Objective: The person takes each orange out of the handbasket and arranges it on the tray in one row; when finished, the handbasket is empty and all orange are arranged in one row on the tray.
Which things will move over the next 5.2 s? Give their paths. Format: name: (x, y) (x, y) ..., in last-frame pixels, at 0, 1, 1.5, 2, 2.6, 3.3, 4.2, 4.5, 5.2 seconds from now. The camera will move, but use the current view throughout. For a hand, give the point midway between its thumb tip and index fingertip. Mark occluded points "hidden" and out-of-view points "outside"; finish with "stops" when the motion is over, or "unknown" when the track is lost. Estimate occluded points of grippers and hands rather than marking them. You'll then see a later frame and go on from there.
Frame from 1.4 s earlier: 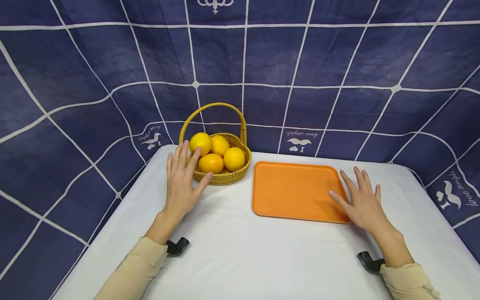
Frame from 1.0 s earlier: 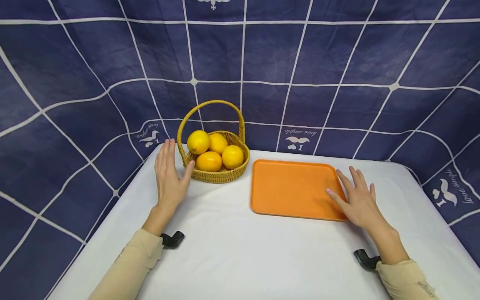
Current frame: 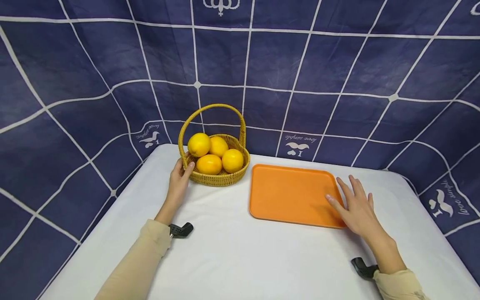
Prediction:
orange: (233, 161) (233, 161) (233, 161) (233, 161) (230, 161) (253, 147) (261, 165) stops
right hand: (333, 189) (268, 165) (241, 152) (229, 151) (224, 160) (248, 145) (263, 162) (264, 160) (263, 151)

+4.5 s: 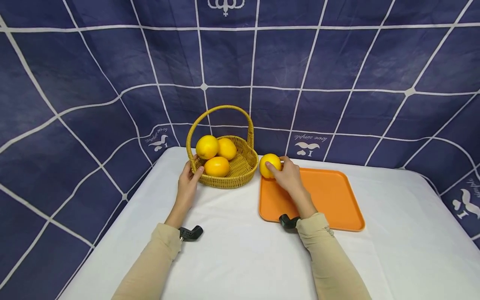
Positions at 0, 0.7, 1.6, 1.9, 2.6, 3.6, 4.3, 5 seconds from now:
right hand: (273, 161) (271, 152) (264, 153) (261, 155) (260, 156) (255, 157) (209, 145) (201, 145)

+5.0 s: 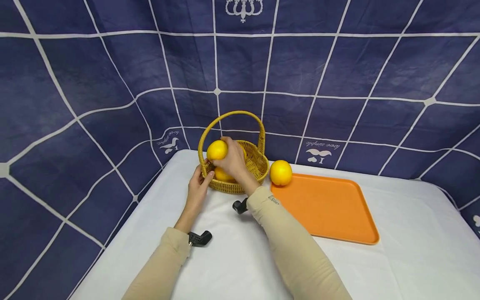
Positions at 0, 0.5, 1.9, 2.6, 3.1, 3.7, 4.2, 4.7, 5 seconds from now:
orange: (217, 152) (235, 152) (317, 170) (305, 179) stops
right hand: (213, 149) (232, 150) (315, 167) (305, 178) (303, 175) (277, 170) (229, 164) (220, 168) (220, 169)

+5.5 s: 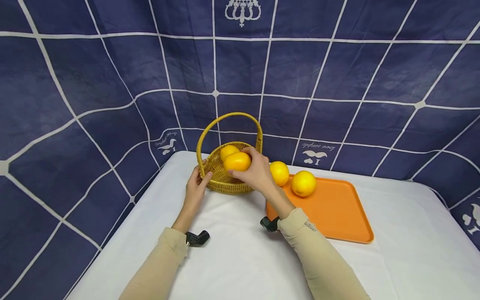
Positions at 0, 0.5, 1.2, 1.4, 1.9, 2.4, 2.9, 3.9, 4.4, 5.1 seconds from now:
orange: (238, 163) (283, 171) (338, 168) (340, 172) (330, 182) (328, 185) stops
right hand: (233, 162) (281, 168) (340, 164) (343, 169) (333, 179) (328, 176) (327, 174) (319, 166) (288, 163) (241, 152)

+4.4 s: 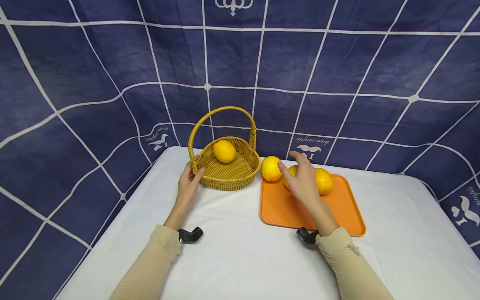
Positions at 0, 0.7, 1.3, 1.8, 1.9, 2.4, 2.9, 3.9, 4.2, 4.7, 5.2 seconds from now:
orange: (224, 151) (224, 151) (224, 150) (223, 151) (223, 151) (229, 154) (246, 153) (340, 164) (347, 173) (344, 179) (343, 178)
right hand: (283, 158) (234, 148) (223, 141) (220, 146) (220, 146) (225, 150) (243, 150) (344, 161) (353, 171) (349, 176) (347, 171)

